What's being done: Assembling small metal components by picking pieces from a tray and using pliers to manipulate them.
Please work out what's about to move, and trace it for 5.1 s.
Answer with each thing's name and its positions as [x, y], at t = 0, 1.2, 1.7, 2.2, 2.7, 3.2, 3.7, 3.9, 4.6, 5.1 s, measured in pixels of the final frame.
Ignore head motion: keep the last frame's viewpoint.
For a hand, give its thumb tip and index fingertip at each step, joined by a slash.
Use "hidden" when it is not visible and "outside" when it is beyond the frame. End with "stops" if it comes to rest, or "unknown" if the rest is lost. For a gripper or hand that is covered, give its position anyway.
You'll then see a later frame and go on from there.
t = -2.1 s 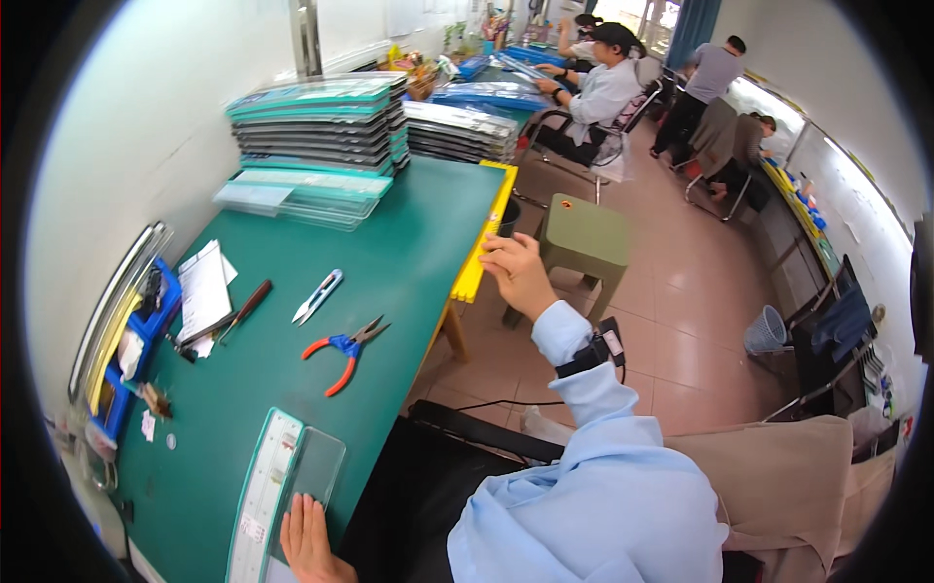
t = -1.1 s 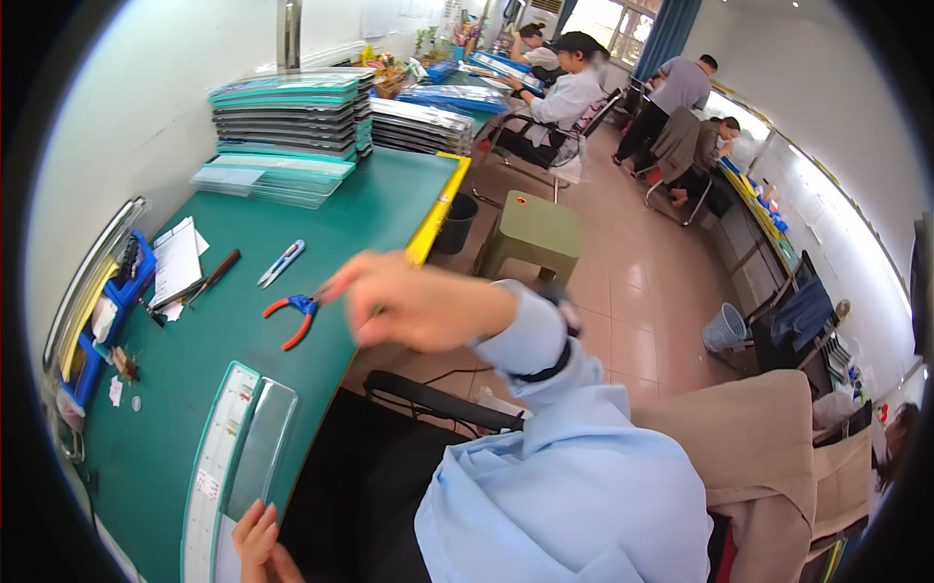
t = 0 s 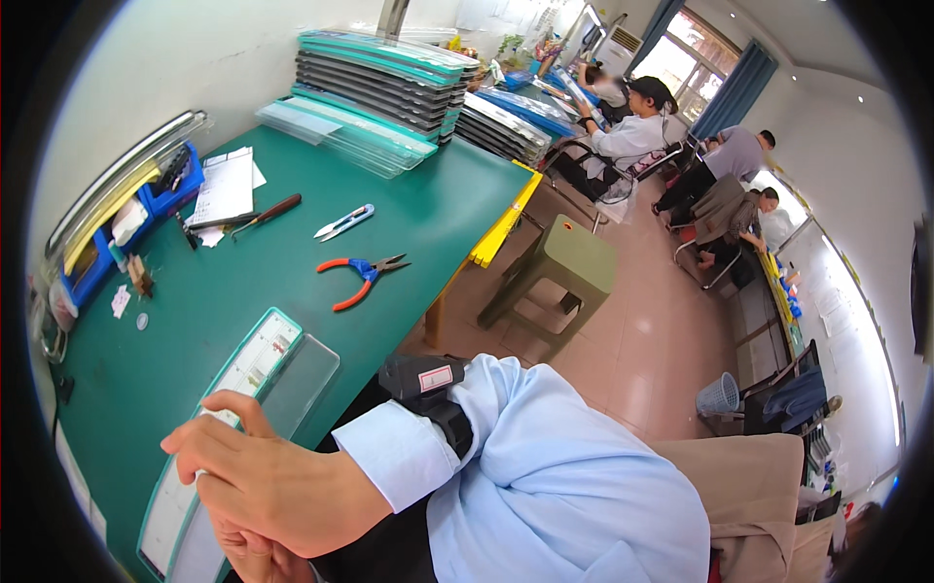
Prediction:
hook tool with dark wooden handle: [269, 214] [269, 214] [269, 214] [269, 214] [269, 214] [269, 214] [269, 217] [255, 253] [253, 476] [265, 490]
left hand: [232, 516]/[241, 500] [253, 490]/[257, 494] [207, 502]/[214, 497] [245, 502]/[243, 504] [258, 518]/[252, 519] [217, 521]/[228, 520] [254, 531]/[262, 523] [297, 527]/[272, 513] [300, 504]/[273, 513] [302, 493]/[266, 490]
right hand: [242, 528]/[229, 504] [152, 267]/[158, 267] [205, 500]/[197, 485] [147, 241]/[155, 247] [145, 247]/[158, 242] [330, 232]/[318, 207] [284, 218]/[287, 205] [275, 234]/[270, 242] [318, 420]/[289, 426] [327, 472]/[310, 462]

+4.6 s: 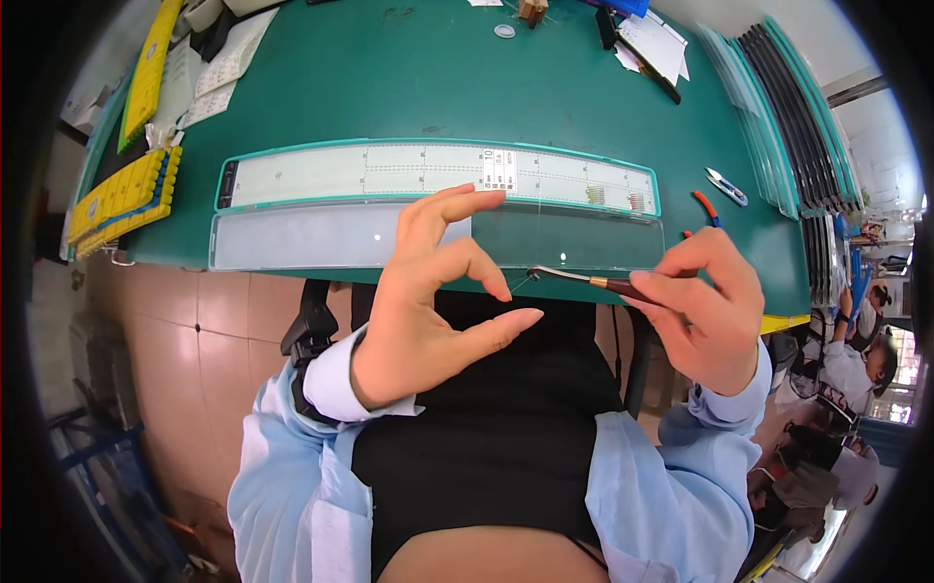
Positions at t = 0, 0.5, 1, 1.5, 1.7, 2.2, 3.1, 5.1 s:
hook tool with dark wooden handle: [610, 286] [604, 309] [543, 393] [584, 236] [676, 119] stops
left hand: [513, 319]/[490, 302] [526, 314]/[526, 283] [491, 273]/[514, 260] [501, 246]/[510, 234] [520, 274]/[543, 266] [535, 250]/[529, 258] [410, 266]/[412, 258] [253, 218]/[279, 198]
right hand: [643, 296]/[641, 278] [622, 346]/[604, 317] [522, 415]/[521, 402] [593, 243]/[610, 238] [677, 137]/[695, 130] [581, 31]/[565, 16] [605, 40]/[613, 35] [268, 163]/[277, 137]

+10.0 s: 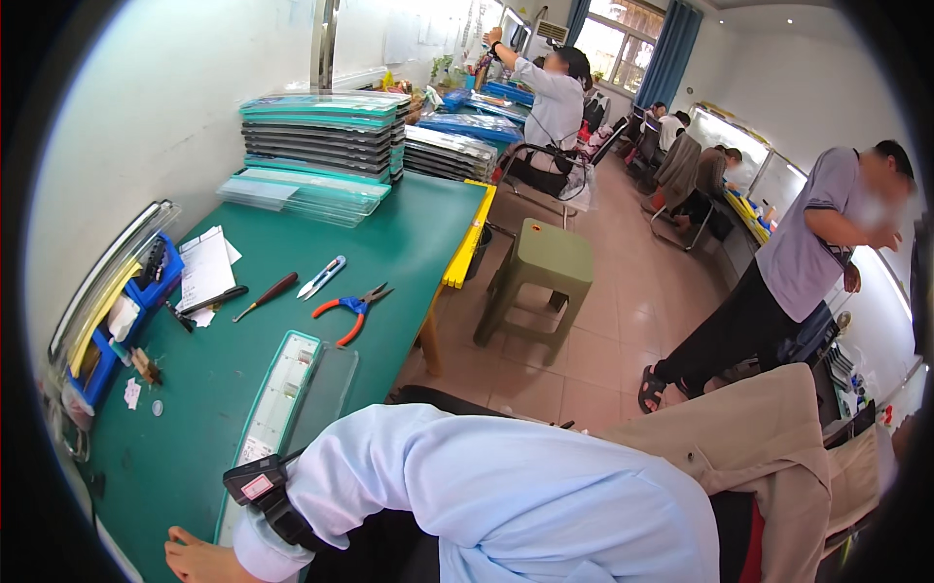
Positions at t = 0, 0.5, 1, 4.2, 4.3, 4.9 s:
long teal case with clear lid: [285, 426] [285, 426] [285, 426] [285, 426] [285, 426] [275, 499]
right hand: outside/[197, 581] outside/[188, 575] outside/[191, 576] outside outside outside

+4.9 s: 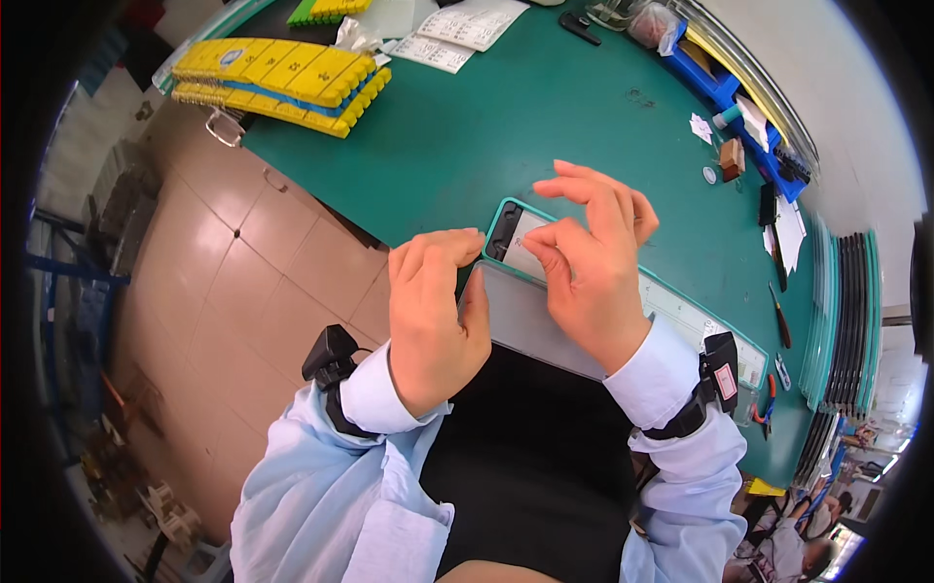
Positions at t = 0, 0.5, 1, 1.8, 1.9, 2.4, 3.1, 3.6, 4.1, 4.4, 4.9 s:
long teal case with clear lid: [642, 324] [645, 316] [645, 318] [611, 318] [601, 318] [599, 326] [625, 327] [663, 349] [654, 306] [673, 299] [632, 277]
left hand: [469, 274]/[483, 247] [469, 273]/[481, 254] [465, 274]/[478, 260] [380, 204]/[427, 181] [378, 191]/[422, 177] [372, 195]/[414, 182] [646, 356]/[684, 321] [670, 375]/[697, 330] [632, 364]/[674, 311] [611, 335]/[660, 290] [623, 308]/[678, 269]
right hand: [544, 243]/[551, 250] [527, 252]/[531, 255] [527, 256]/[528, 257] [770, 281]/[773, 275] [764, 278]/[767, 275] [711, 262]/[719, 258] [711, 337]/[721, 332] [688, 323]/[697, 318] [636, 340]/[670, 287] [633, 263]/[665, 275] [625, 272]/[654, 281]

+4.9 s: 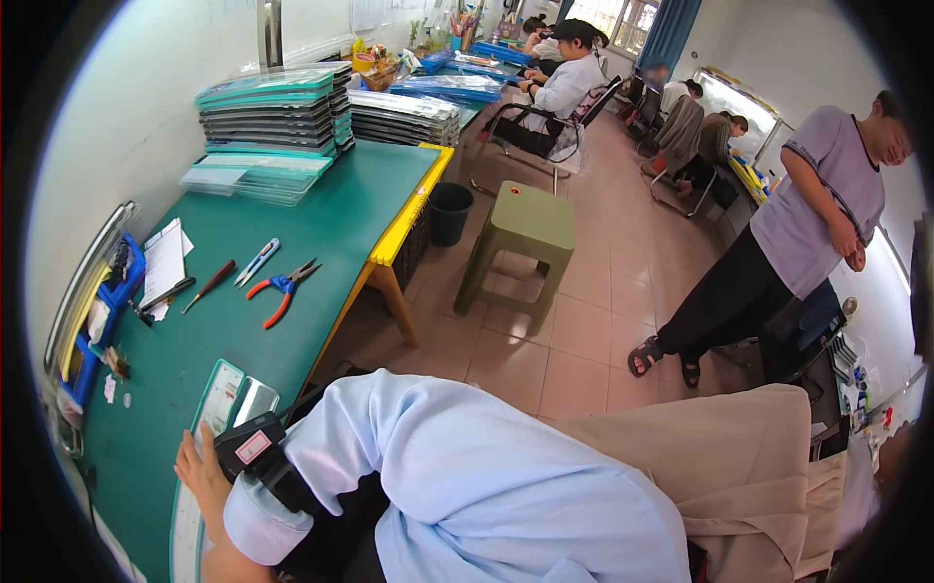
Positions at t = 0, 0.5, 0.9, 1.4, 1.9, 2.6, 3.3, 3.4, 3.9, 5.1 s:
orange and blue pliers: [283, 286] [283, 286] [283, 286] [283, 286] [284, 294] [236, 334] [184, 385] [186, 384] [212, 377] [217, 379]
long teal case with clear lid: [212, 459] [220, 437] [225, 417] [212, 486] stops
left hand: [239, 460]/[198, 414] [231, 455]/[202, 417] [238, 465]/[202, 433] [269, 458]/[211, 417] [264, 458]/[209, 419] [269, 461]/[206, 423] [290, 462]/[223, 420] [290, 464]/[223, 419] [292, 469]/[227, 419] [294, 470]/[227, 426]
right hand: [214, 460]/[211, 437] [208, 456]/[208, 432] [179, 486]/[167, 453] [279, 343]/[264, 296] [292, 325]/[273, 281] [166, 365]/[141, 339] [174, 335]/[153, 337] [172, 338]/[151, 339] [175, 333]/[152, 335] [171, 341]/[147, 345]

